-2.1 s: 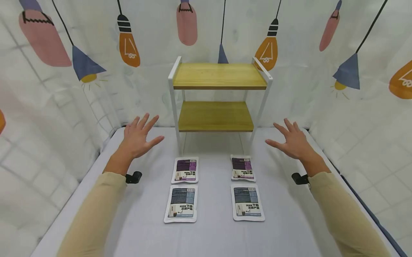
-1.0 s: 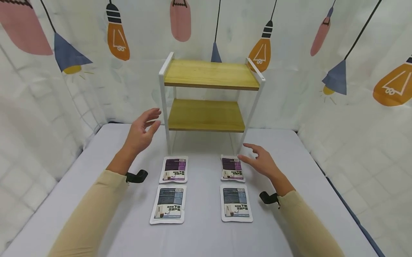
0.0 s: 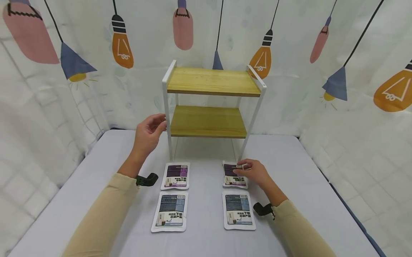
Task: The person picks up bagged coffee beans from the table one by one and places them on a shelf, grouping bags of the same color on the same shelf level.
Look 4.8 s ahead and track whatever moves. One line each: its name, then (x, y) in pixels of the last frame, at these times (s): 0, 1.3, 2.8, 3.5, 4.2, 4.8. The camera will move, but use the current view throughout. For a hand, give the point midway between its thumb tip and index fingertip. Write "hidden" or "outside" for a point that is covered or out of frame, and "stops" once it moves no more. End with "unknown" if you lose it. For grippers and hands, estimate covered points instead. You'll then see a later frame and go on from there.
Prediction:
purple and white coffee bag: (235, 175) (235, 174) (235, 173) (234, 170) (233, 167) (234, 160)
right hand: (230, 170) (228, 172) (228, 171) (228, 169) (228, 166) (230, 158)

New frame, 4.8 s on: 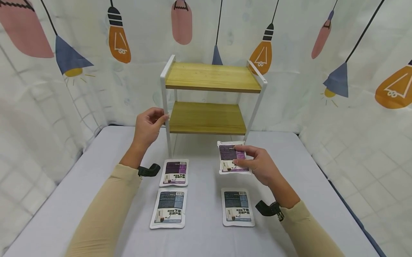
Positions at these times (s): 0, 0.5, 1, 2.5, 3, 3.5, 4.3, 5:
purple and white coffee bag: (234, 158) (236, 147) (236, 139) (245, 106) (243, 99) (242, 94) (241, 88) (242, 89)
right hand: (229, 156) (232, 144) (233, 136) (242, 101) (240, 94) (239, 89) (238, 84) (239, 88)

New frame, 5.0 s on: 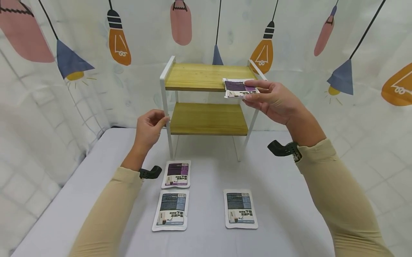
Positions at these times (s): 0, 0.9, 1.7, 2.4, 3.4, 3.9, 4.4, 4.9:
purple and white coffee bag: (241, 89) (242, 83) (242, 82) (241, 79) (238, 77) stops
right hand: (239, 88) (240, 83) (241, 82) (241, 82) (240, 80) stops

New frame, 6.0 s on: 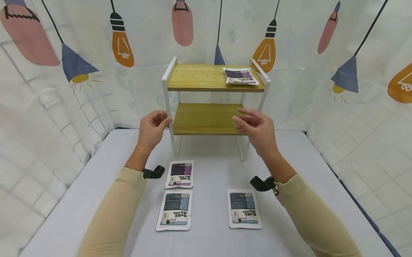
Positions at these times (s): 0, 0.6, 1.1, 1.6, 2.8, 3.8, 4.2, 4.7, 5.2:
right hand: (231, 114) (217, 134) (204, 148) (194, 154) (182, 167) (177, 171) stops

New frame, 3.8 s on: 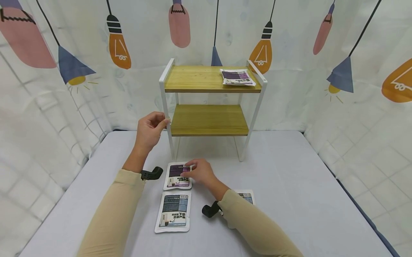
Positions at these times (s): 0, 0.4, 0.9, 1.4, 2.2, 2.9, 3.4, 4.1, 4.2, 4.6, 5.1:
purple and white coffee bag: (178, 176) (178, 176) (178, 176) (178, 176) (178, 176) (178, 176) (180, 175) (184, 175) (184, 175) stops

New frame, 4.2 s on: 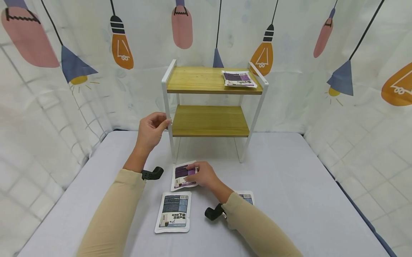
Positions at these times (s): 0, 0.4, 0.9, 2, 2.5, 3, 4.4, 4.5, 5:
purple and white coffee bag: (185, 176) (186, 176) (188, 177) (191, 171) (193, 166) (193, 162) (196, 138) (195, 136) (195, 120)
right hand: (178, 176) (179, 177) (181, 177) (186, 171) (188, 166) (189, 162) (193, 137) (193, 135) (193, 119)

